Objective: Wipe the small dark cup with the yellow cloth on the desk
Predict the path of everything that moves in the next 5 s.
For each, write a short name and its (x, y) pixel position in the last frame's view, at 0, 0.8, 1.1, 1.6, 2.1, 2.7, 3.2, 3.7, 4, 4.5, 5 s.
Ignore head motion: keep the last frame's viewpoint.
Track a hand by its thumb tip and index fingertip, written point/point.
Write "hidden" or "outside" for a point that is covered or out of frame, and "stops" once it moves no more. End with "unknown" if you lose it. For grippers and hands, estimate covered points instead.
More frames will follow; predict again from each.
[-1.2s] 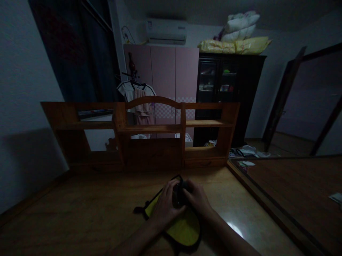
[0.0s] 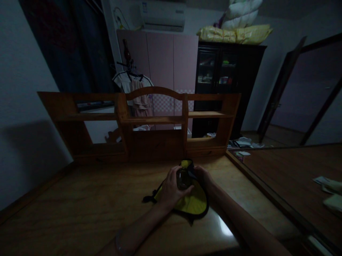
small dark glass cup: (184, 178) (180, 176) (181, 176) (178, 175) (180, 176) (181, 177) (183, 179) (180, 176) (178, 175) (180, 176) (180, 176)
left hand: (191, 186)/(183, 168) (188, 183)/(180, 166) (187, 183)/(180, 166) (186, 181)/(177, 165) (188, 182)/(179, 165) (189, 185)/(181, 167) (190, 186)/(183, 167) (188, 184)/(180, 166) stops

